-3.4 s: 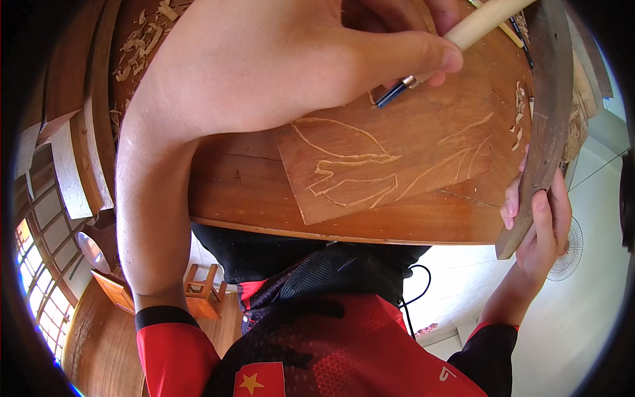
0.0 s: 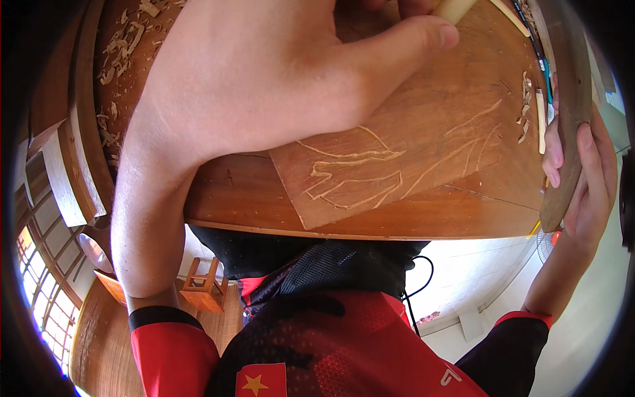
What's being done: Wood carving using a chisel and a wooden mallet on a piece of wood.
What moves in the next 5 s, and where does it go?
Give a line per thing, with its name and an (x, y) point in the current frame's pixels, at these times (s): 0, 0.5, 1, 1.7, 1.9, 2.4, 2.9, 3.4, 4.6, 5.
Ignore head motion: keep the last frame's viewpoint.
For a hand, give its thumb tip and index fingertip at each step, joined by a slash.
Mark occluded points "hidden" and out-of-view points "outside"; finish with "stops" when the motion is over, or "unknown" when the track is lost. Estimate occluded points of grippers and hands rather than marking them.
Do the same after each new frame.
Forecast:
chisel with pale wooden handle: (442, 18) (439, 20) (412, 4) outside (401, 5) (400, 6) (414, 6) (428, 5) (444, 12) (450, 18)
long dark wooden mallet stick: (574, 99) (566, 101) (544, 122) (570, 62) (548, 68) (525, 70) (526, 66) (534, 73) hidden (589, 76)
right hand: (582, 121)/(549, 93) (579, 114)/(549, 87) (566, 135)/(521, 89) (589, 107)/(526, 39) (579, 108)/(512, 43) (549, 109)/(491, 53) (550, 106)/(492, 57) (557, 110)/(495, 62) unknown

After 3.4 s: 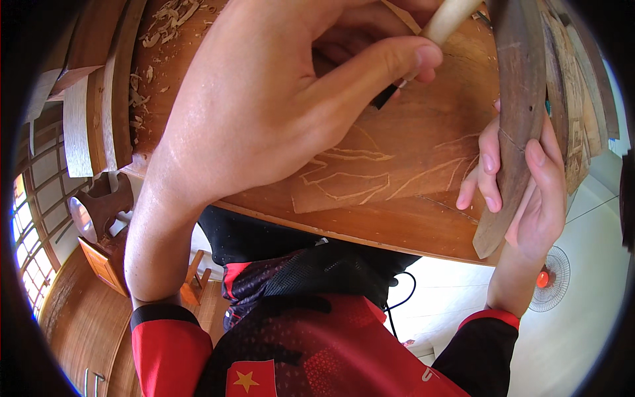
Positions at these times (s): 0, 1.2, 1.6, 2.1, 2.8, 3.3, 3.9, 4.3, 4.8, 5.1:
chisel with pale wooden handle: (433, 36) (444, 42) (448, 47) (445, 51) (448, 55) (452, 69) (454, 88) (444, 79) (443, 87) (445, 87)
long dark wooden mallet stick: (522, 99) (589, 113) (577, 105) (567, 111) (549, 120) (561, 133) (539, 151) (526, 153) (523, 157) (546, 154)
left hand: (455, 61)/(438, 18) (439, 65)/(436, 31) (449, 70)/(452, 29) (441, 66)/(440, 30) (421, 65)/(428, 36) (456, 81)/(461, 50) (430, 97)/(442, 74) (440, 98)/(448, 68) (419, 98)/(432, 72) (441, 109)/(453, 79)
right hand: (538, 131)/(489, 90) (603, 146)/(568, 88) (587, 113)/(553, 78) (584, 124)/(547, 92) (573, 141)/(532, 113) (568, 172)/(532, 141) (546, 208)/(518, 175) (549, 204)/(519, 169) (546, 207)/(515, 175) (549, 203)/(519, 169)

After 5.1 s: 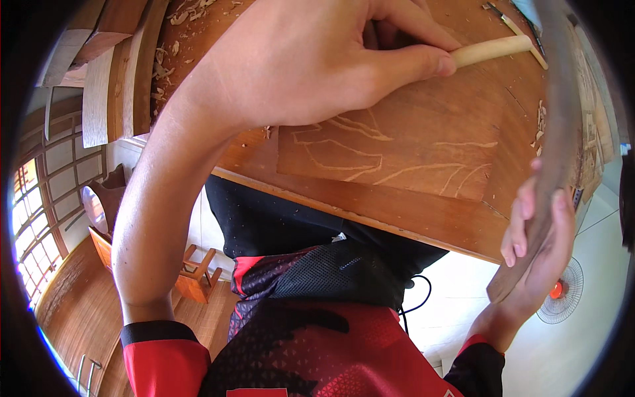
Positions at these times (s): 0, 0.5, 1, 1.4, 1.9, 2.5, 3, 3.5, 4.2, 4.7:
chisel with pale wooden handle: (460, 58) (457, 44) (447, 53) (438, 53) (434, 51) (378, 22) (236, 34) (286, 19) (436, 31) (450, 51)
long dark wooden mallet stick: (562, 139) (578, 124) (569, 122) (569, 123) (569, 112) (542, 100) (534, 89) (506, 77) (552, 116) (566, 136)
left hand: (459, 75)/(467, 53) (449, 67)/(450, 46) (444, 76)/(436, 50) (440, 83)/(424, 57) (433, 76)/(416, 52) (379, 30)/(368, 1) (234, 69)/(258, 49) (277, 52)/(291, 30) (452, 43)/(440, 18) (435, 73)/(443, 29)
right hand: (568, 188)/(536, 157) (582, 135)/(546, 115) (576, 126)/(543, 109) (570, 132)/(532, 117) (574, 104)/(540, 90) (551, 76)/(506, 62) (526, 120)/(508, 85) (489, 114)/(473, 63) (538, 153)/(525, 113) (548, 180)/(534, 136)

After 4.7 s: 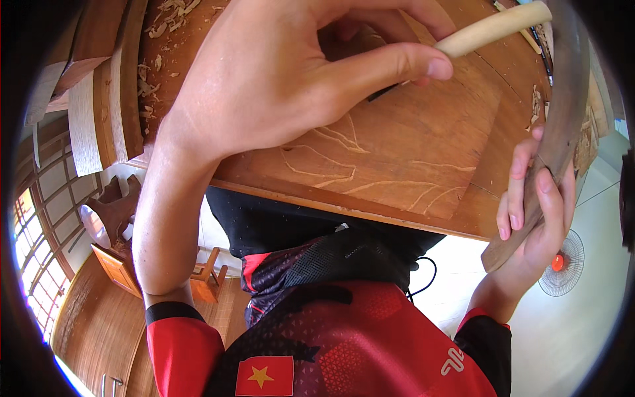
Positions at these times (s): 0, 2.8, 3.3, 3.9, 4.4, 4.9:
chisel with pale wooden handle: (451, 47) (431, 52) (431, 53) (429, 64) (440, 83) (384, 122)
long dark wooden mallet stick: (564, 124) hidden hidden (563, 120) (559, 144) (540, 155)
left hand: (437, 70)/(443, 24) (441, 114)/(472, 77) (440, 119)/(473, 83) (431, 118)/(465, 82) (429, 116)/(466, 83) unknown

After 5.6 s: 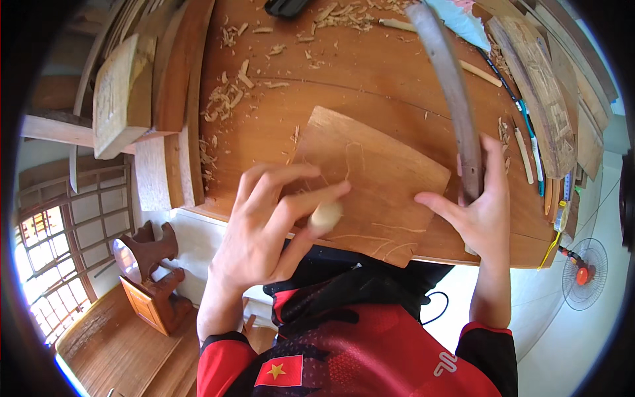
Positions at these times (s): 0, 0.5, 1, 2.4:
chisel with pale wooden handle: (321, 220) (304, 162) (388, 103) (425, 151)
long dark wooden mallet stick: (462, 119) (471, 167) (507, 137) (485, 228)
carved wooden board: (365, 185) (376, 180) (383, 170) (383, 170)
left hand: (305, 215)/(311, 203) (313, 181)/(318, 164) (374, 123)/(373, 111) (408, 159)/(425, 147)
right hand: (419, 198)/(468, 145) (423, 211)/(454, 191) (474, 185)/(493, 155) (482, 265)/(456, 243)

